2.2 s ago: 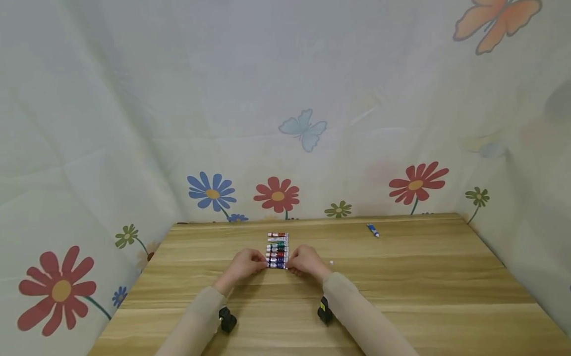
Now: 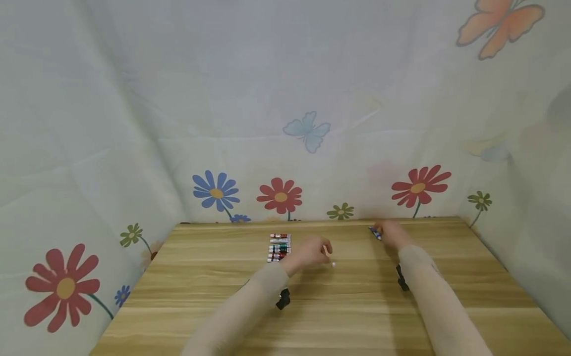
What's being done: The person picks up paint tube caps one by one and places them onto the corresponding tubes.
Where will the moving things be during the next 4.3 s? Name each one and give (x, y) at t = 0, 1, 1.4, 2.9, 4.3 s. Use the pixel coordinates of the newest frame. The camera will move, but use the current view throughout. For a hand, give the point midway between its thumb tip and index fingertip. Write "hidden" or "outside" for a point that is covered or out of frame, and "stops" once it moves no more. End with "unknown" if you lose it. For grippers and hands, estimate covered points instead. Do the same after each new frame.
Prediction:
bright blue paint tube: (376, 232) (379, 235) (381, 234) (345, 211) (324, 241)
small white cap: (334, 264) (335, 266) (328, 265) (307, 216) (309, 240)
left hand: (324, 255) (328, 265) (322, 263) (303, 217) (307, 241)
right hand: (369, 230) (373, 236) (372, 234) (336, 213) (320, 239)

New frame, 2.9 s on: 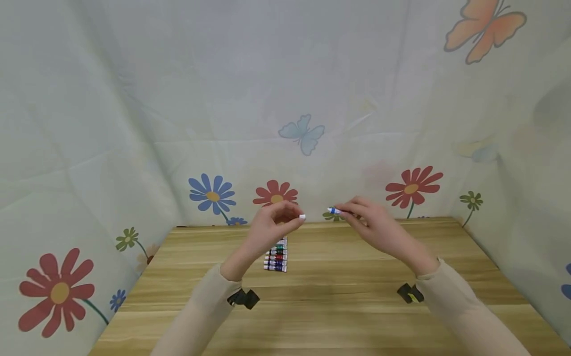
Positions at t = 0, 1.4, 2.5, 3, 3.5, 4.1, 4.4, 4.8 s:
bright blue paint tube: (339, 212) (318, 241) (315, 239) (315, 243) (313, 244) (314, 246) (313, 245) (312, 240)
small white cap: (302, 217) (304, 240) (302, 239) (301, 243) (300, 244) (301, 246) (299, 244) (292, 238)
left hand: (298, 218) (302, 241) (299, 240) (298, 243) (295, 245) (298, 247) (296, 245) (289, 239)
right hand: (330, 214) (315, 239) (310, 236) (310, 238) (309, 241) (311, 240) stops

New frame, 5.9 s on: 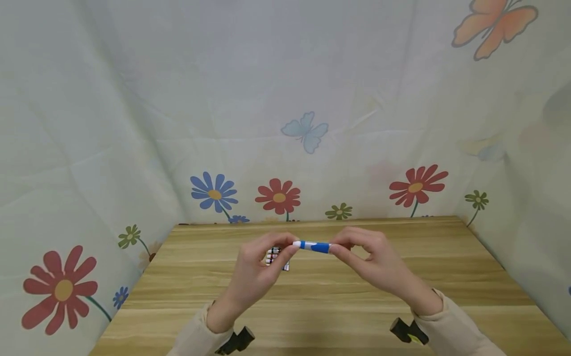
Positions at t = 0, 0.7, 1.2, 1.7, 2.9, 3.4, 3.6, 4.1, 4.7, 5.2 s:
bright blue paint tube: (315, 246) (315, 245) (315, 250) (319, 252) (315, 257) (317, 258) (316, 258) (312, 257) (305, 253) (292, 248)
small white cap: (296, 244) (296, 243) (297, 248) (299, 250) (298, 256) (299, 255) (298, 255) (295, 252) (289, 251) (278, 247)
left hand: (292, 244) (292, 243) (293, 248) (296, 250) (294, 257) (296, 255) (296, 254) (290, 251) (286, 249) (276, 244)
right hand: (323, 250) (323, 249) (323, 253) (327, 253) (323, 259) (325, 259) (323, 260) (316, 261) (310, 255) (296, 250)

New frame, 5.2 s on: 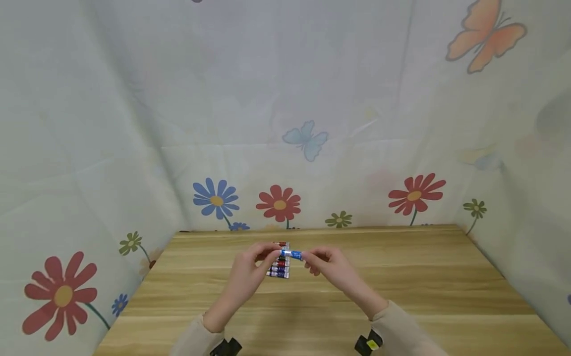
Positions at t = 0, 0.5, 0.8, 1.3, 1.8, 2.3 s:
bright blue paint tube: (293, 254) (280, 268) (280, 275) (276, 279) stops
small white cap: (279, 253) (269, 266) (270, 273) (267, 279) stops
left hand: (276, 250) (264, 261) (264, 271) (261, 275) stops
right hand: (296, 256) (283, 268) (284, 277) stops

